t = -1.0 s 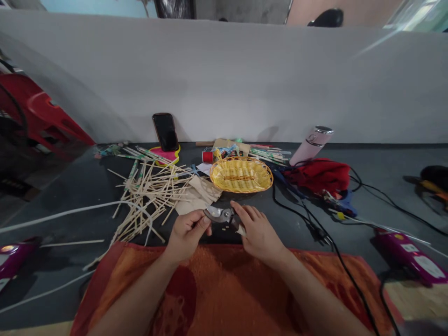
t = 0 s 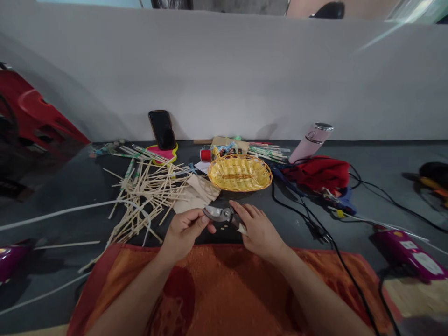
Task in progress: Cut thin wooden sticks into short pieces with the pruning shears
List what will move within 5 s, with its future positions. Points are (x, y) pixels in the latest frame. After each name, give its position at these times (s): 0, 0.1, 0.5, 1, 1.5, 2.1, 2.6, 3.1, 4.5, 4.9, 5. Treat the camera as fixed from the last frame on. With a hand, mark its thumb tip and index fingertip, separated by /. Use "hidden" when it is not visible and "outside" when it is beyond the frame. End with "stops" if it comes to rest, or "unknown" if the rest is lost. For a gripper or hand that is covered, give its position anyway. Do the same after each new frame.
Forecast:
pruning shears with red and cream handles: (230, 217) (230, 217) (229, 222) (232, 216) (229, 217) (241, 202) (251, 208) stops
thin wooden stick: (200, 217) (200, 217) (198, 221) (204, 216) (199, 218) (198, 214) (196, 233) (200, 236) (193, 229) stops
left hand: (208, 216)/(212, 228) (208, 216)/(210, 229) (209, 222)/(210, 231) (211, 217)/(214, 221) (206, 217)/(209, 231) (205, 212)/(210, 213) (220, 234)/(223, 237) (222, 234)/(224, 240) (214, 226)/(216, 226) stops
right hand: (246, 229)/(231, 203) (246, 229)/(231, 204) (246, 230)/(229, 203) (248, 227)/(233, 203) (246, 226)/(231, 205) (247, 216)/(247, 199) (228, 230)/(232, 248) (235, 231)/(235, 250) (229, 227)/(226, 225) stops

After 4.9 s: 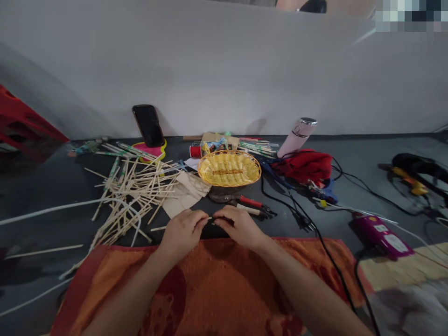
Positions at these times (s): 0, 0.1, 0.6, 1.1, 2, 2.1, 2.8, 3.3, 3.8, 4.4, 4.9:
thin wooden stick: (183, 223) (183, 224) (187, 224) (180, 225) (180, 226) (181, 226) (187, 231) (179, 226) (180, 226) (181, 227) (186, 230)
right hand: (217, 220)/(213, 218) (217, 220)/(213, 221) (225, 216)/(223, 220) (229, 211)/(223, 208) (221, 213)/(219, 216) (222, 214)/(219, 217) (218, 221)/(216, 220) (232, 208)/(228, 208) (228, 210)/(221, 207) (219, 214)/(215, 216) (218, 220)/(214, 211)

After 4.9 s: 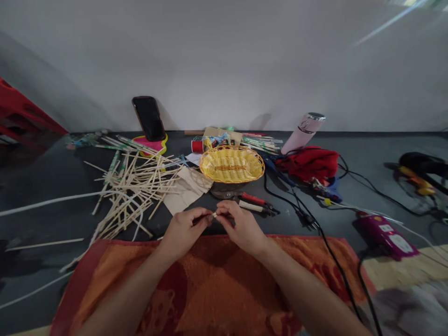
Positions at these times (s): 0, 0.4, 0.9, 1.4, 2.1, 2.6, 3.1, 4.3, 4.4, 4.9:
pruning shears with red and cream handles: (242, 200) (242, 200) (242, 200) (242, 200) (242, 200) (242, 200) (240, 199) (220, 205) stops
thin wooden stick: (188, 226) (189, 226) (190, 227) (190, 226) (187, 225) (185, 225) (180, 221) (188, 207) stops
left hand: (211, 216)/(214, 218) (213, 219)/(215, 220) (213, 217)/(217, 218) (212, 217)/(212, 219) (210, 217)/(209, 219) (208, 215)/(207, 218) (203, 208)/(202, 212) (199, 206)/(202, 210) stops
right hand: (221, 217)/(216, 208) (221, 217)/(215, 207) (219, 217)/(216, 217) (219, 216)/(215, 217) (219, 217)/(216, 218) (227, 209)/(229, 207) (242, 208)/(245, 202) (238, 225)/(222, 205) (238, 226)/(222, 206) (233, 222)/(227, 196)

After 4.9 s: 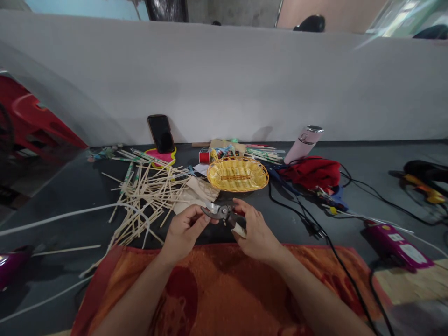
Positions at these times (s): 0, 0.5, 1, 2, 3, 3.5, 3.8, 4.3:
left hand: (210, 215)/(213, 218) (212, 217)/(213, 222) (211, 223)/(212, 229) (209, 216)/(209, 225) (209, 214)/(211, 219) (208, 219)/(209, 230) (208, 216)/(211, 226) (210, 218)/(214, 225)

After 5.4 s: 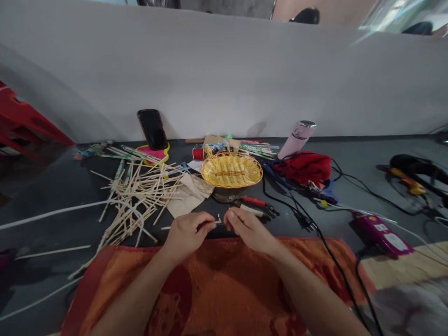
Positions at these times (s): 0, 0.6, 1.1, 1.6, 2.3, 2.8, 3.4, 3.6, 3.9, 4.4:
thin wooden stick: (191, 225) (193, 228) (184, 220) (185, 222) (185, 221) (189, 225) (192, 225) (193, 221) (186, 220) (186, 221)
left hand: (213, 224)/(215, 224) (215, 227)/(219, 231) (205, 215)/(208, 214) (207, 216)/(209, 215) (204, 215)/(209, 211) (209, 218)/(212, 216) (214, 224)/(216, 224) (211, 220)/(216, 217) (203, 214)/(209, 208) (203, 213)/(209, 207)
right hand: (231, 212)/(229, 225) (224, 222)/(227, 236) (235, 210)/(232, 217) (233, 216)/(227, 214) (244, 202)/(236, 199) (228, 214)/(223, 209) (226, 223)/(221, 225) (238, 209)/(235, 212) (243, 205)/(235, 202) (222, 221)/(219, 219)

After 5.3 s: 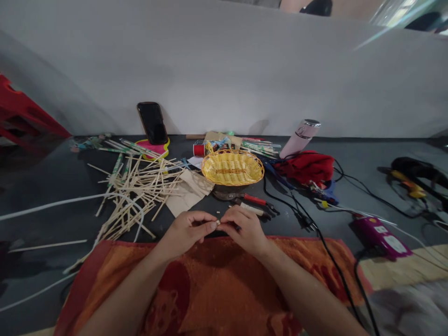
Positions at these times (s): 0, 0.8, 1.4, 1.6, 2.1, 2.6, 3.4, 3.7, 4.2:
yellow woven oval basket: (233, 169) (233, 169) (233, 169) (233, 169) (233, 169) (233, 169) (232, 168) (247, 150) (255, 139)
right hand: (220, 224)/(221, 224) (221, 227)/(220, 224) (224, 225)/(222, 224) (225, 224)/(222, 222) (224, 221)/(219, 220) (224, 220)/(219, 221) (249, 186)/(245, 182) (261, 173)/(262, 171) (268, 165)/(268, 162)

